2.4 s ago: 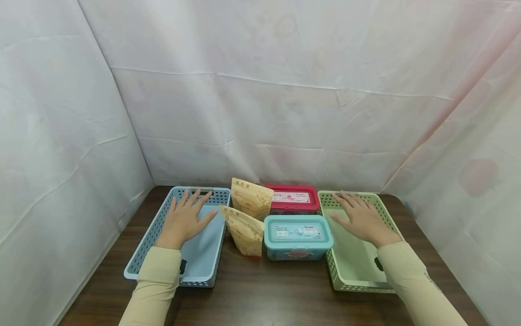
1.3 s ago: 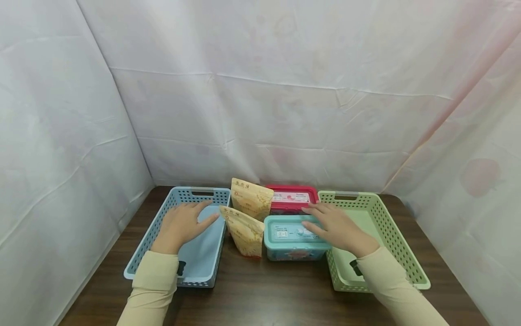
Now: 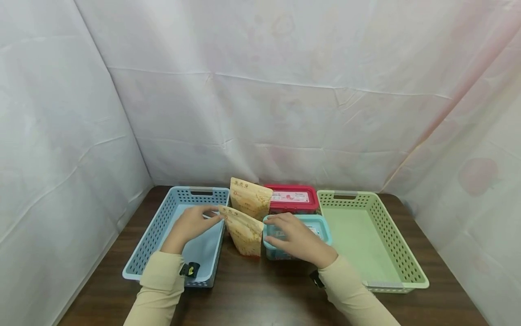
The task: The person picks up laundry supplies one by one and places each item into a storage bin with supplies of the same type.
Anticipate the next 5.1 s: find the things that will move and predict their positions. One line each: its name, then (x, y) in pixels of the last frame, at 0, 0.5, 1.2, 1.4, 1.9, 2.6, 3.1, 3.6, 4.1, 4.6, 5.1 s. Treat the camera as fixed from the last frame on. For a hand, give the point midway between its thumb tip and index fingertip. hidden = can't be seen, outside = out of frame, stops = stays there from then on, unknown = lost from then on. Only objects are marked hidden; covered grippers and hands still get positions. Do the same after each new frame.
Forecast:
yellow laundry supply pouch: (244, 231) (244, 231) (244, 231) (244, 230) (244, 230) (243, 223) (243, 219) (242, 215) (241, 211) stops
left hand: (219, 214) (222, 216) (220, 215) (220, 215) (219, 212) (220, 204) (219, 200) (219, 197) stops
right hand: (263, 234) (259, 241) (258, 245) (258, 244) (257, 242) (255, 237) (256, 233) (257, 227) (259, 220) (261, 213) (264, 208)

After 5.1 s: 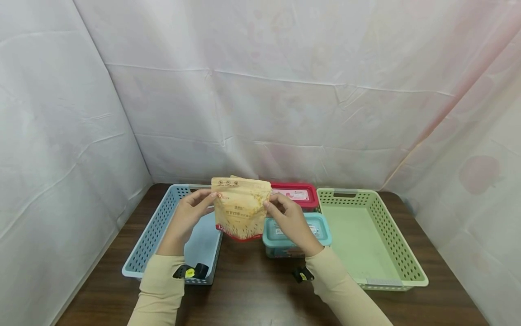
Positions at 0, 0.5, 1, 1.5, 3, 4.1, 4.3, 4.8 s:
yellow laundry supply pouch: (241, 208) (239, 208) (232, 205) (222, 202) (194, 191) (198, 197) stops
left hand: (215, 194) (213, 195) (205, 192) (194, 189) (165, 179) (170, 191) stops
right hand: (263, 206) (262, 203) (256, 198) (245, 196) (212, 185) (213, 193) stops

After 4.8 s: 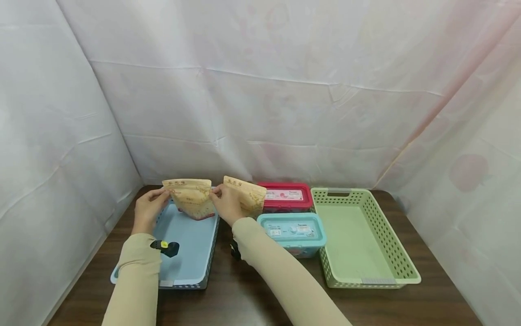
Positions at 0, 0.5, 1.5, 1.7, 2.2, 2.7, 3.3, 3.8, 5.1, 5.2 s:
left hand: (163, 191) (164, 189) (163, 185) (167, 181) (175, 178) (189, 179) (208, 181) (217, 185) (224, 189) (224, 189)
right hand: (207, 195) (205, 196) (207, 191) (207, 190) (211, 186) (217, 187) (231, 187) (251, 187) (262, 198) (262, 199)

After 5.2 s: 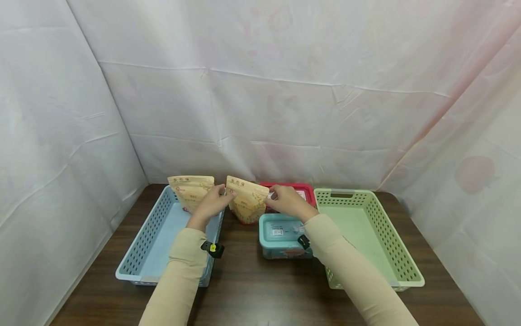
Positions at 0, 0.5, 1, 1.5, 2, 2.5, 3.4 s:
yellow laundry supply pouch: (247, 199) (247, 199) (247, 200) (247, 201) (246, 199) (244, 192) (247, 188)
left hand: (227, 189) (228, 189) (233, 193) (231, 195) (230, 190) (228, 177) (226, 172)
right hand: (264, 198) (263, 202) (264, 205) (265, 204) (268, 201) (265, 195) (266, 182)

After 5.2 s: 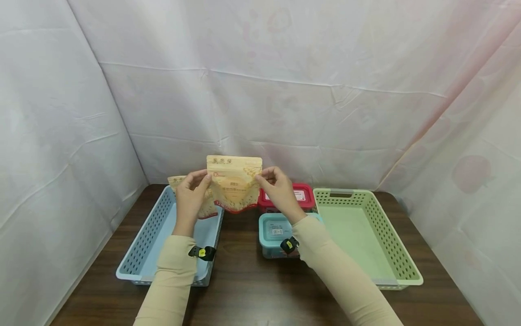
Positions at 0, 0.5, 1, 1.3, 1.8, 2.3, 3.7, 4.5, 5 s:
yellow laundry supply pouch: (234, 184) (221, 187) (199, 192) (191, 194) (186, 200) (187, 208) stops
left hand: (205, 173) (191, 175) (167, 180) (158, 183) (153, 189) (155, 197) stops
right hand: (256, 176) (243, 179) (221, 186) (213, 189) (206, 195) (206, 204) (203, 206) (202, 203) (210, 201)

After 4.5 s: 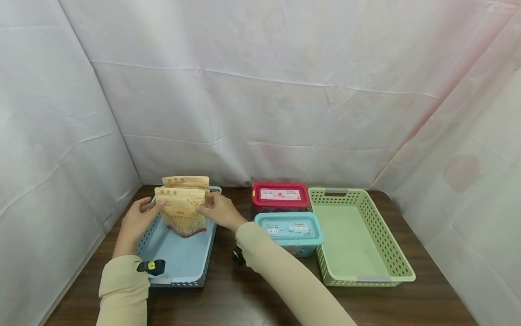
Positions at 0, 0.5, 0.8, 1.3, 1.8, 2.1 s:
left hand: (149, 200) (149, 199) (151, 200) (162, 198) (186, 197) (205, 200)
right hand: (198, 203) (206, 201) (210, 202) (218, 202) (237, 204) (249, 202)

